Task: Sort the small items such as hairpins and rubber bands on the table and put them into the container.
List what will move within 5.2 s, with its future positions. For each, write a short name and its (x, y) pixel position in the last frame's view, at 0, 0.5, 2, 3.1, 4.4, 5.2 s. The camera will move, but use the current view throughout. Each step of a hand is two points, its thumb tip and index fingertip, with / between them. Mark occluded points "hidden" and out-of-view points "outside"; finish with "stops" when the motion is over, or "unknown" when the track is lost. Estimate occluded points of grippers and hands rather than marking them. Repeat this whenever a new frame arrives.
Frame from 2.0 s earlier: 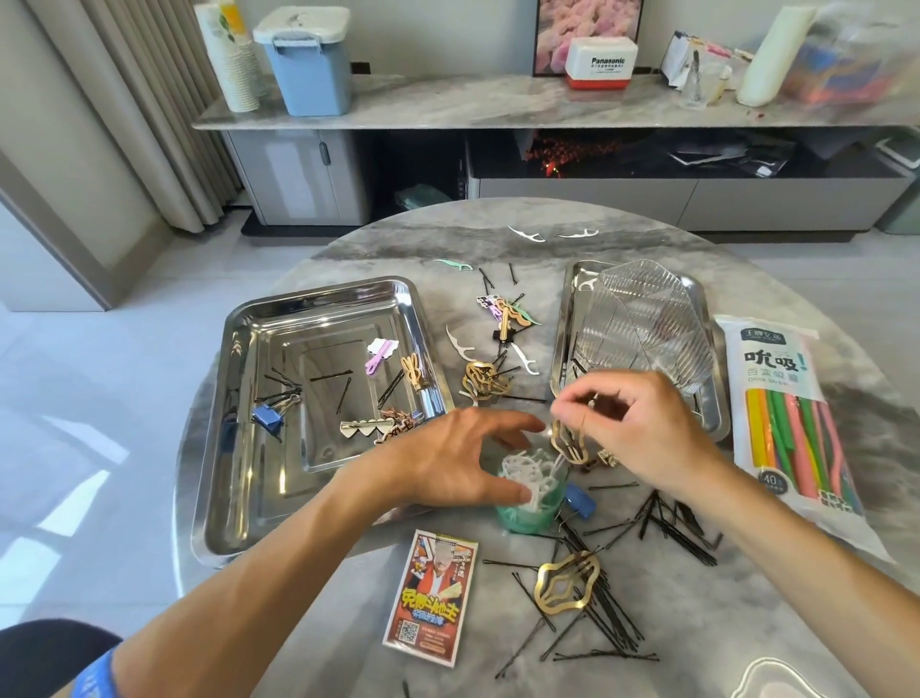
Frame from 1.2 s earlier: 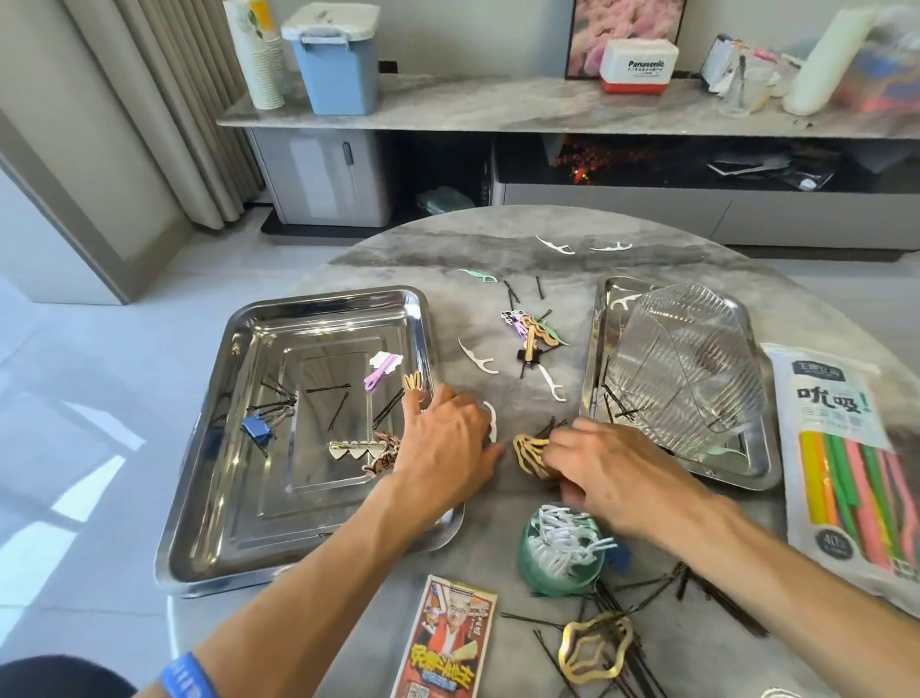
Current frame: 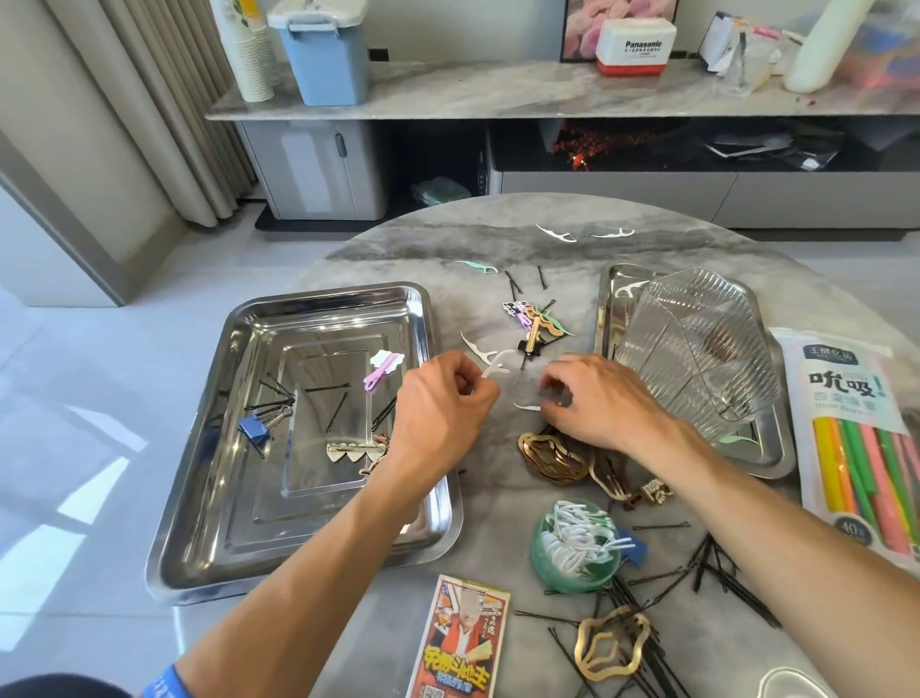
green floss pick cup: (575, 548) (575, 548) (566, 495) (514, 473) (519, 475) (543, 482)
clear ribbed plastic container: (699, 353) (699, 353) (699, 353) (699, 353) (699, 353) (628, 321)
white floss pick: (528, 407) (518, 381) hidden hidden hidden hidden
white floss pick: (476, 350) (476, 350) (476, 350) (503, 352) hidden hidden
left hand: (484, 384)/(480, 394) (487, 366)/(494, 374) (592, 537)/(573, 436) (474, 334)/(481, 331) (536, 509)/(542, 402) (583, 398)/(507, 314)
right hand: (536, 404)/(548, 401) (538, 386)/(537, 387) (613, 484)/(621, 498) (531, 379)/(528, 381) (534, 487)/(525, 472) (644, 372)/(652, 359)

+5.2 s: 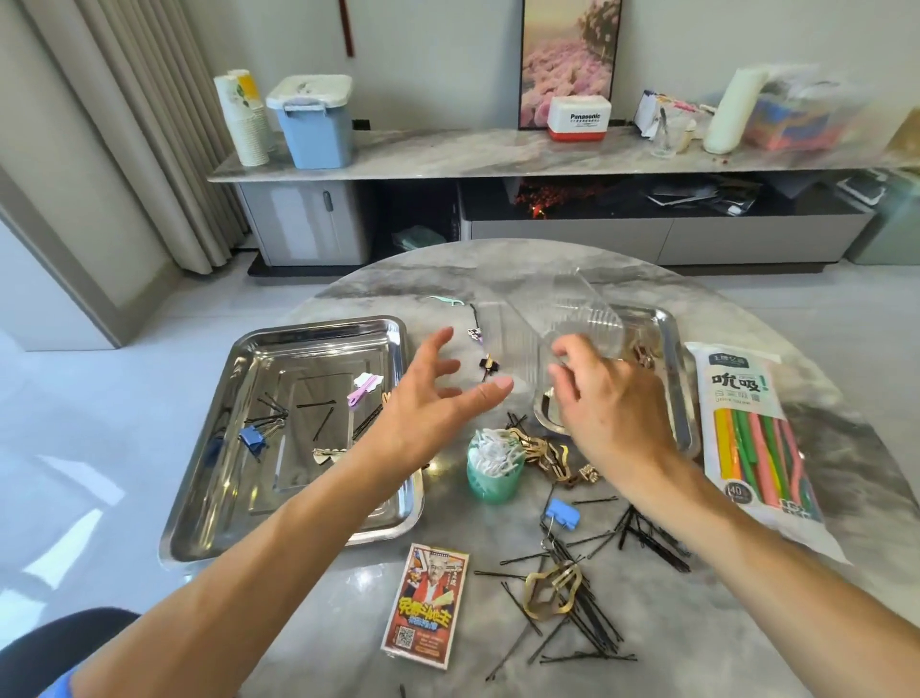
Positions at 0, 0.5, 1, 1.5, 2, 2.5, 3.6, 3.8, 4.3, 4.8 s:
clear ribbed plastic container: (546, 331) (375, 342) (342, 384) (321, 375) stops
small steel tray: (625, 374) (625, 374) (625, 374) (611, 383) stops
green floss pick: (447, 299) (447, 299) (447, 299) (447, 299) (447, 299) (468, 316) (477, 409) (506, 449) (491, 435) (487, 442)
white floss pick: (575, 316) (575, 316) (575, 316) (575, 316) (575, 316) (576, 335) (578, 388) (571, 406) (543, 435) (512, 453)
left hand: (506, 382)/(458, 329) (339, 380)/(348, 355) (304, 386)/(295, 368) (477, 382)/(485, 355) (475, 315)/(479, 304) (449, 313)/(454, 316) (486, 418)/(482, 418) (506, 459)/(506, 459) (490, 443)/(490, 443) (492, 450)/(489, 448)
right hand: (557, 366)/(561, 356) (380, 421)/(359, 399) (511, 371)/(502, 371) (637, 443)/(614, 444) (602, 341)/(581, 333) (598, 340)/(594, 327) (564, 399)/(559, 381) (561, 410)/(561, 395) (538, 440)/(529, 437) (516, 459)/(511, 440)

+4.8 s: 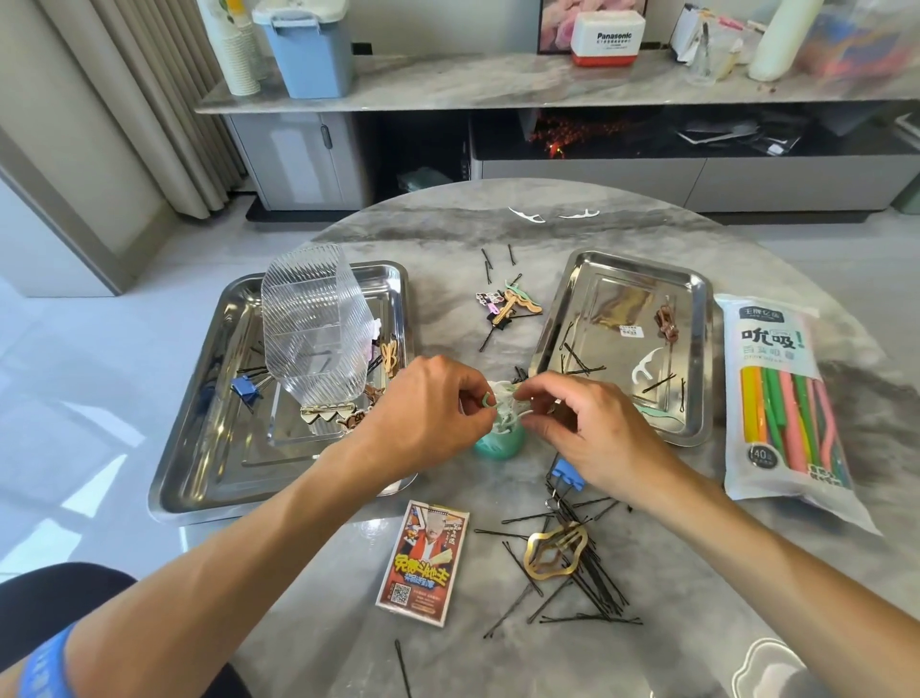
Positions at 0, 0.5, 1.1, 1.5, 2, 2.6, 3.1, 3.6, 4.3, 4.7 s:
white floss pick: (647, 366) (647, 366) (647, 366) (642, 364) (658, 319) (530, 396) (527, 396) hidden hidden hidden
green floss pick: (658, 413) (658, 413) (658, 413) (658, 413) (591, 412) (480, 411) (472, 399) hidden hidden hidden
white floss pick: (579, 214) (579, 214) (579, 214) (579, 214) (579, 214) (579, 214) (579, 214) (579, 214) (579, 214) (566, 228)
left hand: (496, 407)/(492, 405) (509, 410)/(512, 407) (624, 392)/(625, 392) (627, 380)/(627, 379) (628, 375)/(633, 377) (449, 404)/(460, 402) (475, 405)/(476, 393) (509, 416)/(503, 423) (493, 291)/(496, 294) (520, 235)/(525, 223)
right hand: (522, 417)/(517, 397) (533, 410)/(531, 394) (681, 353)/(647, 341) (646, 365)/(652, 368) (670, 312)/(659, 314) (548, 400)/(541, 389) (535, 406)/(531, 403) (537, 415)/(534, 403) (571, 301)/(561, 296) (567, 228)/(562, 218)

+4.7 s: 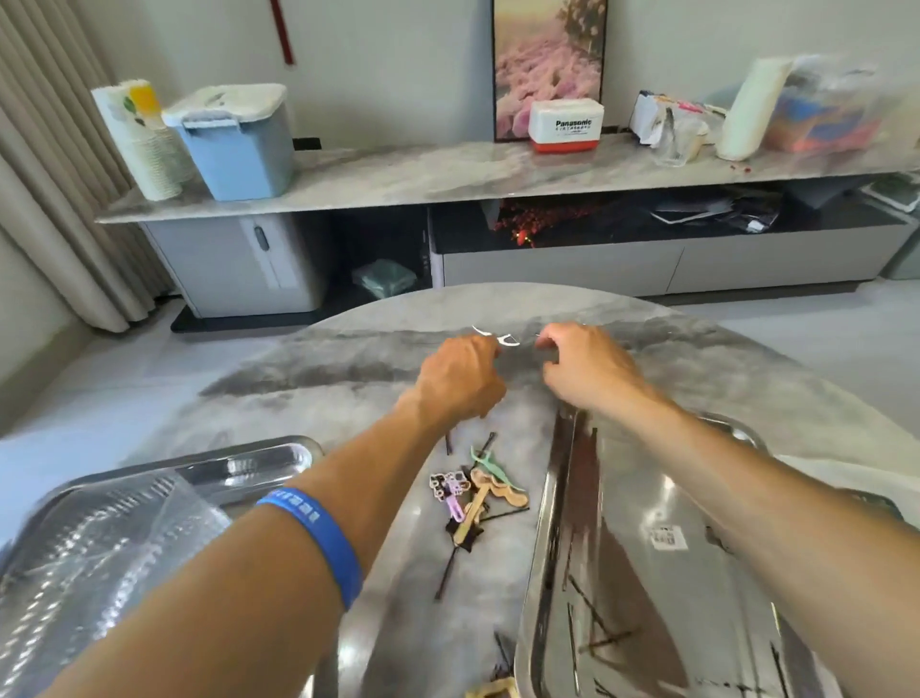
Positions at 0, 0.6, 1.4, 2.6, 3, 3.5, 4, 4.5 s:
white floss pick: (496, 337) (504, 378) hidden hidden hidden hidden outside outside
white floss pick: (549, 359) (523, 386) (554, 358) (592, 489) outside outside hidden hidden
green floss pick: (492, 466) (492, 466) (495, 479) hidden (464, 626) outside outside outside
left hand: (487, 375)/(493, 354) (482, 379)/(490, 376) (473, 463)/(476, 475) (516, 463)/(515, 466) outside outside outside outside
right hand: (550, 365)/(542, 348) (543, 380)/(542, 376) (566, 371)/(570, 379) (622, 529)/(603, 528) outside outside outside outside

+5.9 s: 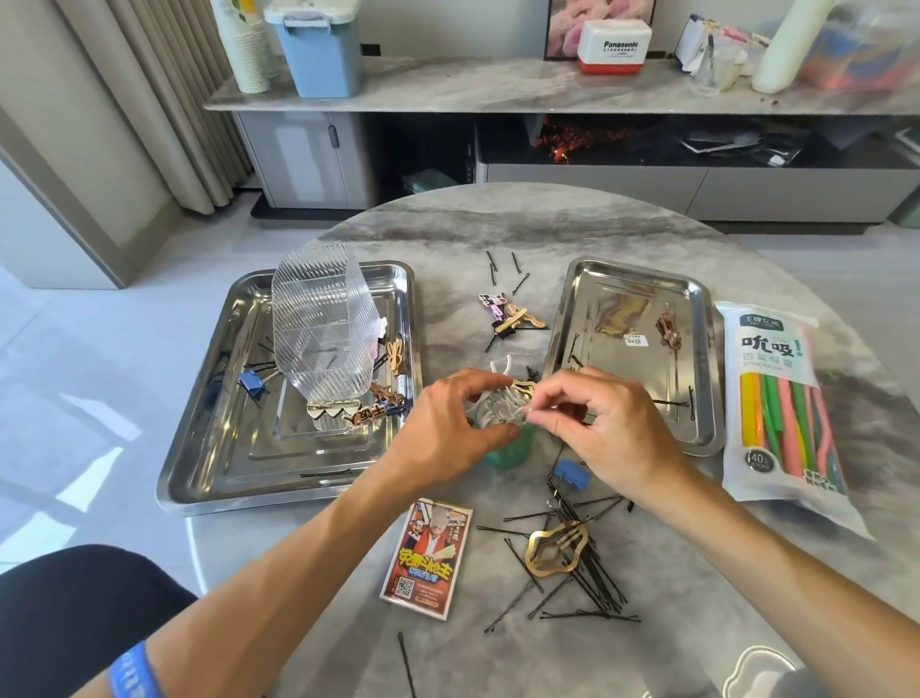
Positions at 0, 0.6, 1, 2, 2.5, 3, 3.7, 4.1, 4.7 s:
clear ribbed plastic container: (325, 327) (325, 327) (325, 327) (324, 329) (333, 332) (421, 295) (476, 258) (505, 206) (420, 258)
large steel tray: (296, 380) (296, 380) (296, 380) (296, 380) (328, 382) (339, 362) (258, 339) (346, 229) (391, 292)
white floss pick: (502, 368) (522, 384) (517, 424) hidden hidden hidden hidden hidden hidden
left hand: (518, 426)/(509, 376) (515, 418)/(509, 396) (524, 428)/(512, 409) (280, 313)/(281, 306) (206, 419)/(206, 407) (222, 378)/(225, 362) (148, 396)/(148, 376) (266, 281)/(259, 268) (310, 313)/(312, 305)
right hand: (529, 418)/(536, 410) (535, 388)/(520, 361) (539, 404)/(534, 395) (442, 433)/(436, 420) (351, 356)/(343, 359) (449, 274)/(449, 290) (450, 291)/(491, 300) (476, 248)/(519, 253) (406, 300)/(429, 292)

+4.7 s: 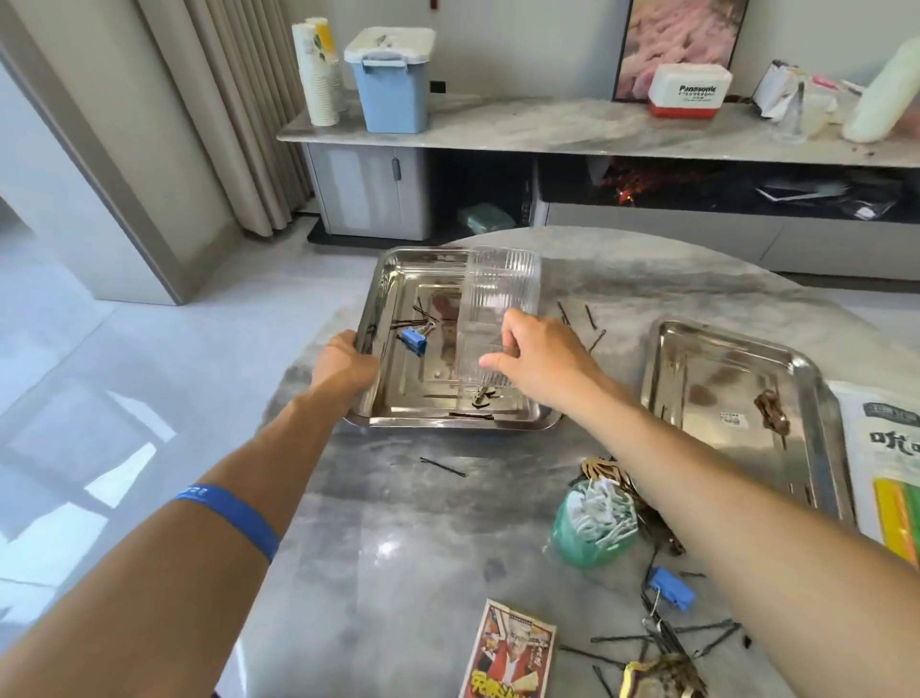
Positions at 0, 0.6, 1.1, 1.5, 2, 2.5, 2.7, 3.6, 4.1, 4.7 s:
clear ribbed plastic container: (497, 314) (462, 333) stops
small steel tray: (745, 425) (745, 425) (744, 441) (759, 413) (853, 356) (779, 324) (779, 334) (770, 362) (745, 396) (745, 396)
bag of colorful straws: (887, 475) (887, 475) (887, 475) (887, 475) (887, 475) (887, 475) (887, 475) (887, 475) outside outside
left hand: (371, 359)/(373, 350) (386, 345)/(381, 305) (714, 523)/(671, 481) (642, 551)/(655, 496) (637, 542)/(645, 499) (700, 475)/(693, 458) (707, 439)/(687, 420) (674, 419)/(694, 434) (683, 452)/(679, 466) (620, 457)/(615, 471)
right hand: (482, 360)/(510, 355) (650, 415)/(640, 411) (768, 571)/(724, 515) (806, 508)/(777, 493) outside (874, 411)/(856, 402) (875, 414)/(859, 408) (858, 450)/(839, 443) (864, 503)/outside (888, 537)/outside

